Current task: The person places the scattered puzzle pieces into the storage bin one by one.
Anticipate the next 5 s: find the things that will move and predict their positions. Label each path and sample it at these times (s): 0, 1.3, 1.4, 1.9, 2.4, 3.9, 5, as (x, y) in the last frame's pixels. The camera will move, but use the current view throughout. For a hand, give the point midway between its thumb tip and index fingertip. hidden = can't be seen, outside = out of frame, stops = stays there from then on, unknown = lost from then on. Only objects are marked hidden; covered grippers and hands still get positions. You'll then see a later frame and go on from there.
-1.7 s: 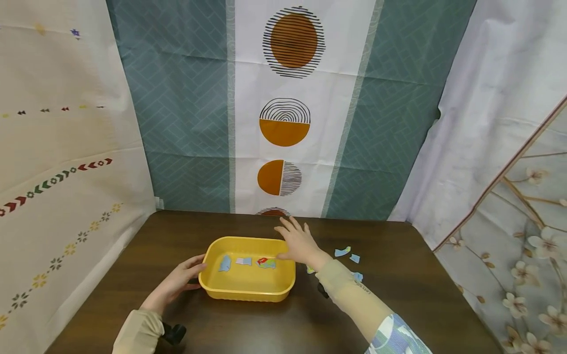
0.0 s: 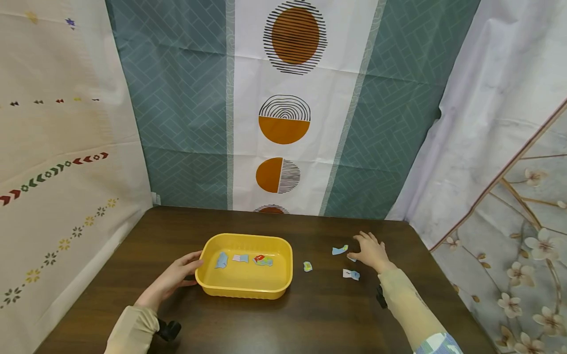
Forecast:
small light blue puzzle piece: (352, 259) (351, 256) (351, 256) (351, 256) (351, 256) (294, 236) (240, 258)
right hand: (349, 248) (350, 259) (351, 259) (351, 260) (350, 260) (293, 240) (239, 264)

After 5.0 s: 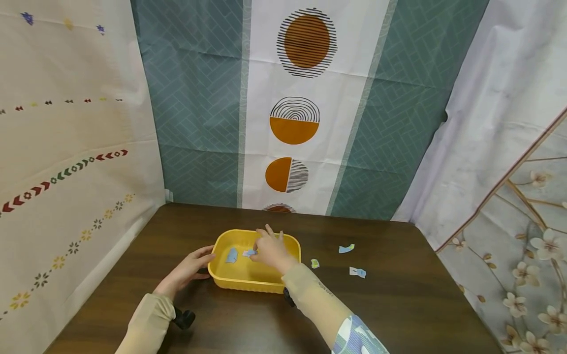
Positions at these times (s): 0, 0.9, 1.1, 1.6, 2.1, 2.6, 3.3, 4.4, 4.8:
small light blue puzzle piece: (251, 253) (229, 270) stops
right hand: (249, 258) (228, 274) (228, 274) (228, 276) (226, 271) (231, 258) (270, 239) (351, 254) (355, 263)

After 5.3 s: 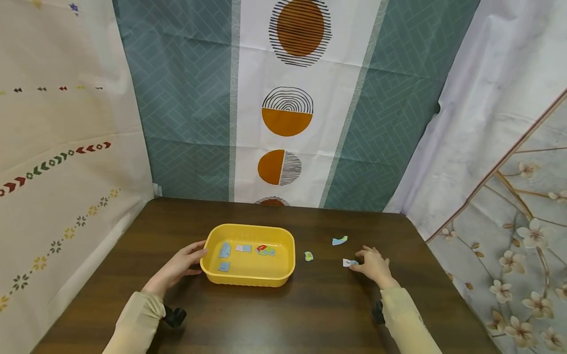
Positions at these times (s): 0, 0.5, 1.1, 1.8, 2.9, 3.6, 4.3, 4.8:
white and blue puzzle piece: (351, 263) (351, 263) (350, 263) (349, 259) (330, 240) (291, 227) (256, 237) (244, 249)
right hand: (351, 262) (352, 265) (352, 267) (351, 265) (330, 243) (291, 230) (257, 241) (245, 254)

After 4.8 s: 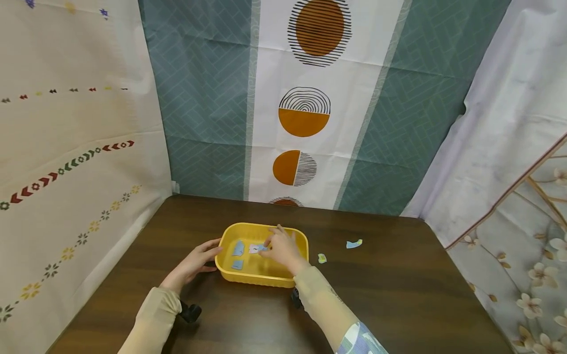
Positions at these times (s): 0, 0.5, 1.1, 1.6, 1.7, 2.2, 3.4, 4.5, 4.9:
white and blue puzzle piece: (258, 249) (255, 258) (255, 264) stops
right hand: (259, 253) (254, 261) (255, 267) (255, 268) (255, 267) (255, 257) (303, 231) (320, 250) (319, 256)

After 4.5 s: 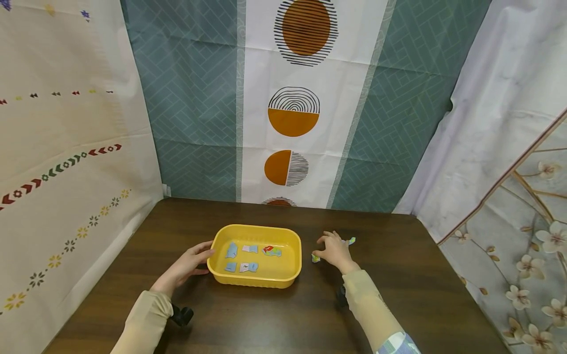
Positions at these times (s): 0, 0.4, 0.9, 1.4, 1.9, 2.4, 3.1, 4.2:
small green and yellow puzzle piece: (315, 258) (315, 257) (315, 256) (315, 255) (317, 251) (315, 238) (294, 234) (266, 253)
right hand: (313, 249) (312, 255) (312, 259) (313, 258) (315, 253) (312, 241) (291, 236) (262, 257)

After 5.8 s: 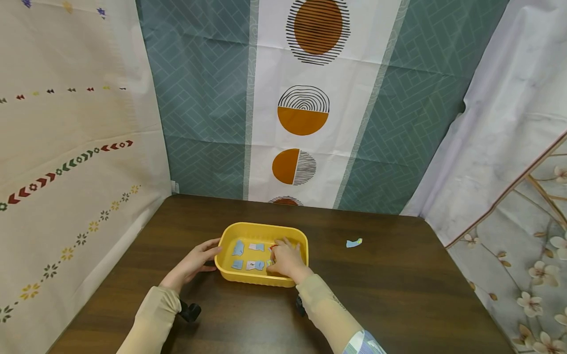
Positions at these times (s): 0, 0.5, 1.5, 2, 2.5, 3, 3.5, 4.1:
right hand: (266, 268) (266, 268) (282, 239) (309, 226) (336, 225) (349, 234) (352, 239) (353, 244)

